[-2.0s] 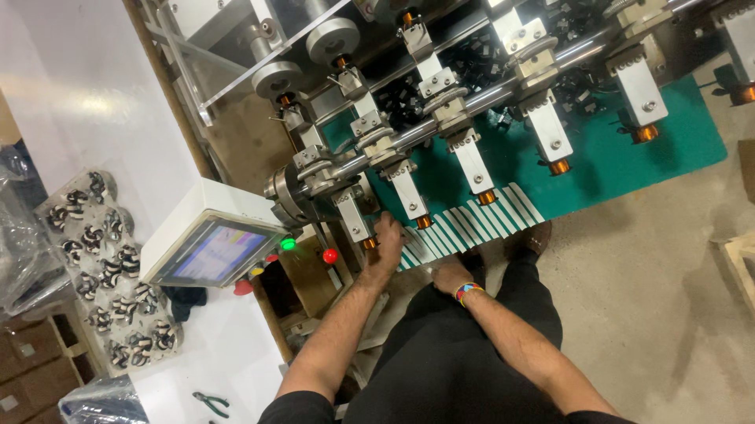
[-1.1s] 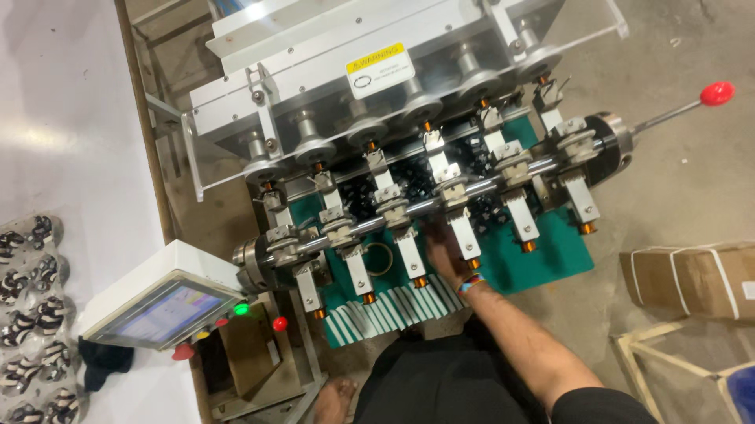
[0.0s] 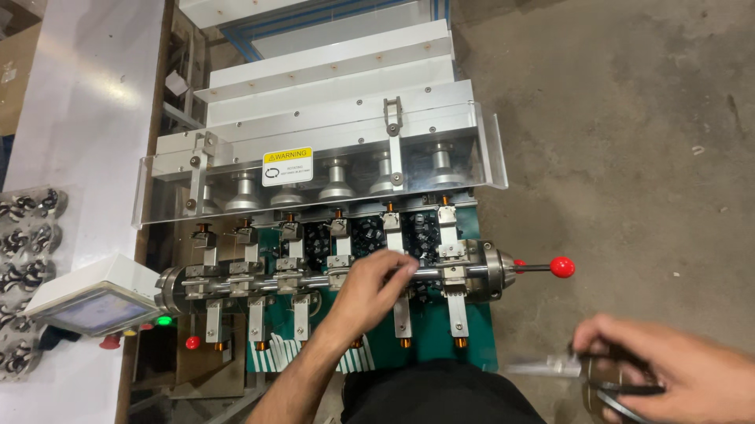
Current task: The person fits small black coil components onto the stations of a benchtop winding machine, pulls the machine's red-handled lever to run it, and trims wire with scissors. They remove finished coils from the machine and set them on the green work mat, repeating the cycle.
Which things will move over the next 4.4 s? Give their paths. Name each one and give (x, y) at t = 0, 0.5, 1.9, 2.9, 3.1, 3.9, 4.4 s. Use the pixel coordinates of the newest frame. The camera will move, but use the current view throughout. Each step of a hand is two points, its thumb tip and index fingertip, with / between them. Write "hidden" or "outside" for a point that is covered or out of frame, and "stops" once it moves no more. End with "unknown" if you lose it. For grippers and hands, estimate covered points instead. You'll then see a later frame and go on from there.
black-handled scissors: (590, 375) (485, 247) (455, 291) (380, 295) (402, 310) (324, 283) (325, 302)
left hand: (408, 269)/(410, 267) (439, 227)/(432, 232) (387, 231)/(385, 230) (335, 237)/(334, 237) (363, 248)/(362, 247) (282, 239)/(279, 237) (303, 254)/(304, 254)
right hand: (610, 405)/(585, 352) (492, 258)/(487, 232) (472, 311)/(460, 274) (393, 312)/(384, 278) (417, 328)/(406, 291) (336, 300)/(330, 271) (338, 324)/(331, 287)

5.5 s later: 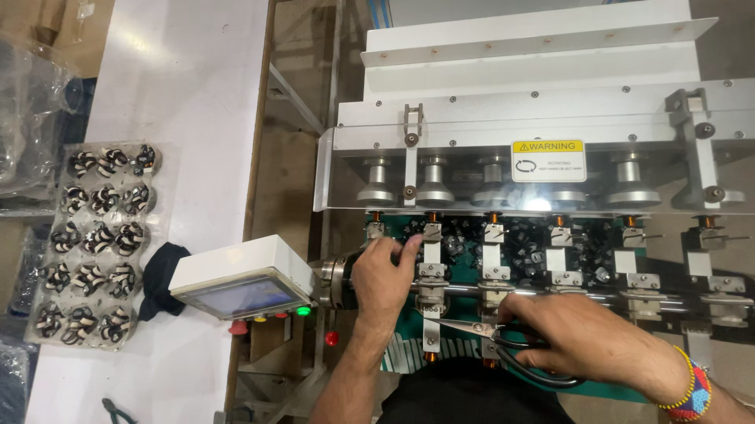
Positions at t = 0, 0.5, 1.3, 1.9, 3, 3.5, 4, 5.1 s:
black-handled scissors: (495, 333) (491, 347) (404, 300) (573, 394) hidden hidden hidden hidden
copper coil on black bobbin: (695, 385) (695, 385) (695, 385) (695, 385) (695, 385) (685, 378) hidden outside
left hand: (421, 239)/(403, 257) (427, 248)/(422, 249) (362, 229)/(358, 227) (398, 238)/(396, 239) (684, 368)/(679, 363) (651, 373)/(651, 387) outside (505, 415)/(509, 388)
right hand: (516, 360)/(501, 318) (512, 373)/(499, 331) (414, 317)/(410, 284) (572, 401)/(576, 387) (649, 409)/(642, 398) (661, 359)/(632, 350) (583, 423)/outside outside

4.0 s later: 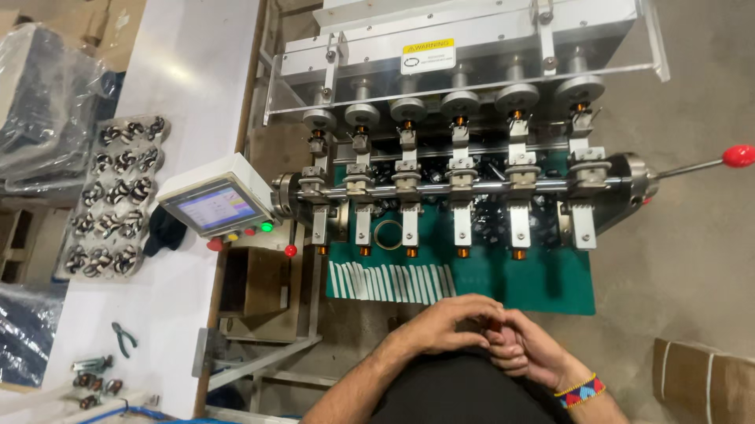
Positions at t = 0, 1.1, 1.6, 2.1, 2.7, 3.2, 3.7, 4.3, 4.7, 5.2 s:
copper coil on black bobbin: hidden (422, 283) (463, 292) (405, 308) (401, 299) (410, 315) (433, 302) (494, 309) (511, 318) (540, 281)
white tape strip: (449, 280) (449, 280) (449, 280) (449, 280) (402, 336) (405, 313) (443, 297) (498, 309) hidden hidden
left hand: (484, 344)/(498, 318) (419, 292)/(428, 274) (457, 306)/(454, 285) (407, 322)/(403, 304) (396, 321)/(406, 296) (402, 317)/(416, 307) (433, 318)/(441, 276) (494, 320)/(489, 290) (506, 313)/(507, 318) (520, 230)/(517, 226)
right hand: (499, 310)/(502, 340) (468, 319)/(468, 326) (458, 328)/(463, 335) (444, 266)/(445, 262) (408, 306)/(411, 293) (424, 333)/(422, 327) (452, 303)/(453, 289) (503, 308)/(499, 301) (521, 326)/(513, 309) (537, 286)/(546, 270)

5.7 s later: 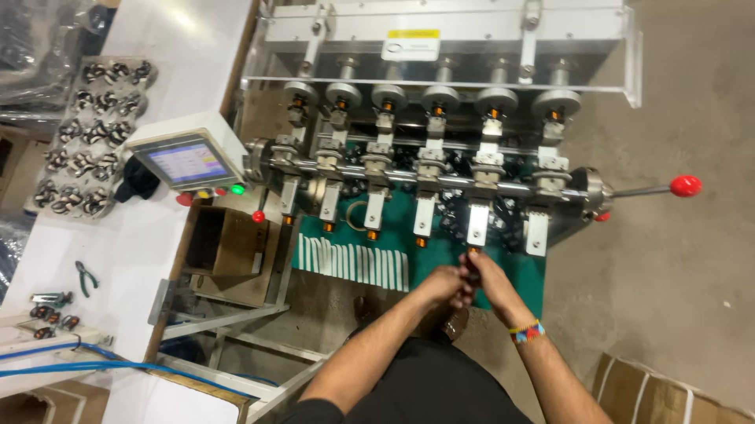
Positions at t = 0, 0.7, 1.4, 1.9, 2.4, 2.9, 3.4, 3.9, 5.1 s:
copper coil on black bobbin: (473, 253) (360, 296) (393, 278) (361, 286) (357, 274) (357, 266) (358, 280) (390, 285) (500, 282)
copper coil on black bobbin: (421, 241) (421, 241) (421, 241) (421, 241) (421, 241) (421, 241) (421, 241) (421, 241) (398, 278)
white tape strip: (406, 272) (406, 272) (406, 272) (406, 272) (390, 277) (371, 282) (366, 282) (395, 284) hidden
left hand: (471, 278)/(476, 275) (361, 307)/(376, 290) (393, 289)/(405, 267) (361, 297)/(360, 277) (361, 289)/(360, 262) (358, 274)/(368, 258) (346, 288)/(365, 270) (394, 292)/(400, 280) (376, 295)/(380, 269)
right hand: (475, 254)/(462, 262) (386, 288)/(384, 321) (388, 303)/(391, 309) (408, 264)/(410, 251) (363, 289)/(365, 278) (368, 300)/(369, 301) (374, 278)/(377, 273) (393, 299)/(392, 281) (415, 271)/(406, 293)

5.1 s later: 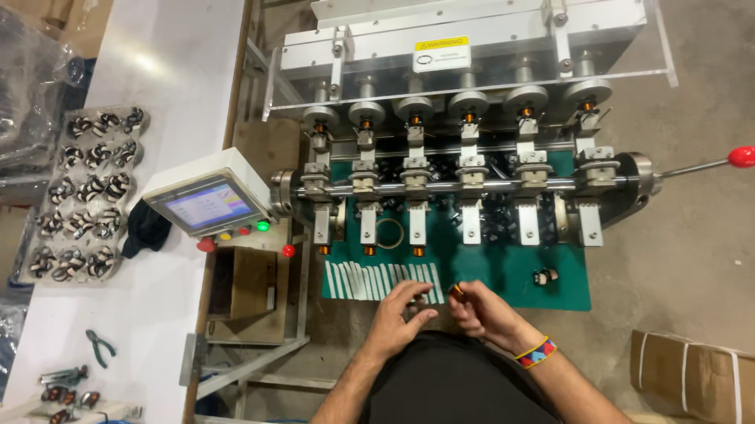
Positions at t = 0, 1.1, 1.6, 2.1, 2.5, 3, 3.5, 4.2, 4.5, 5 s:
copper coil on black bobbin: (457, 291) hidden hidden hidden (507, 275) (395, 296) (372, 285) (406, 296) (426, 296) (491, 305)
white tape strip: (436, 283) (436, 283) (436, 283) (436, 283) (436, 283) (436, 283) (382, 312) (405, 295) (432, 291) (490, 304)
left hand: (435, 312)/(433, 285) (450, 260)/(452, 243) (539, 280)/(542, 265) (545, 275)/(544, 258) (490, 290)/(485, 268) (397, 309)/(391, 290) (381, 300)/(377, 272) (400, 300)/(409, 286) (416, 294)/(432, 289) (486, 318)/(488, 284)
right hand: (463, 281)/(459, 304) (435, 306)/(432, 307) unknown

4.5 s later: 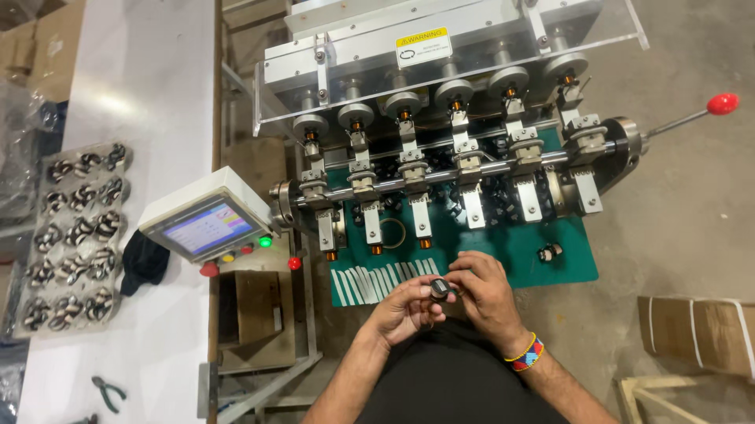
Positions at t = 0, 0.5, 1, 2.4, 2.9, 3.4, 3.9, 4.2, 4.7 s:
copper coil on black bobbin: (439, 289) (503, 289) (510, 288) (529, 251) stops
copper coil on black bobbin: (425, 244) (425, 244) (425, 244) (416, 308) (438, 296) (443, 272) (410, 299) (408, 284) (397, 277)
white tape strip: (444, 284) (501, 289) hidden hidden hidden hidden hidden hidden hidden
white tape strip: hidden hidden (437, 274) (437, 274) (437, 274) (437, 274) (437, 274) (421, 299) (413, 293)
left hand: (427, 289)/(442, 282) (501, 302)/(497, 268) (487, 281)/(476, 280) (411, 319)/(421, 296) (434, 305)/(436, 286) (442, 282)/(434, 268) (412, 308)/(403, 294) (414, 298)/(401, 271) (403, 287)/(406, 266)
right hand: (457, 284)/(454, 271) (506, 282)/(505, 279) (517, 288)/(509, 279) (434, 295)/(428, 328) (452, 291)/(452, 288) (456, 302)/(455, 303) (424, 261)/(426, 258) (423, 299)/(420, 287) (426, 314)/(429, 315)

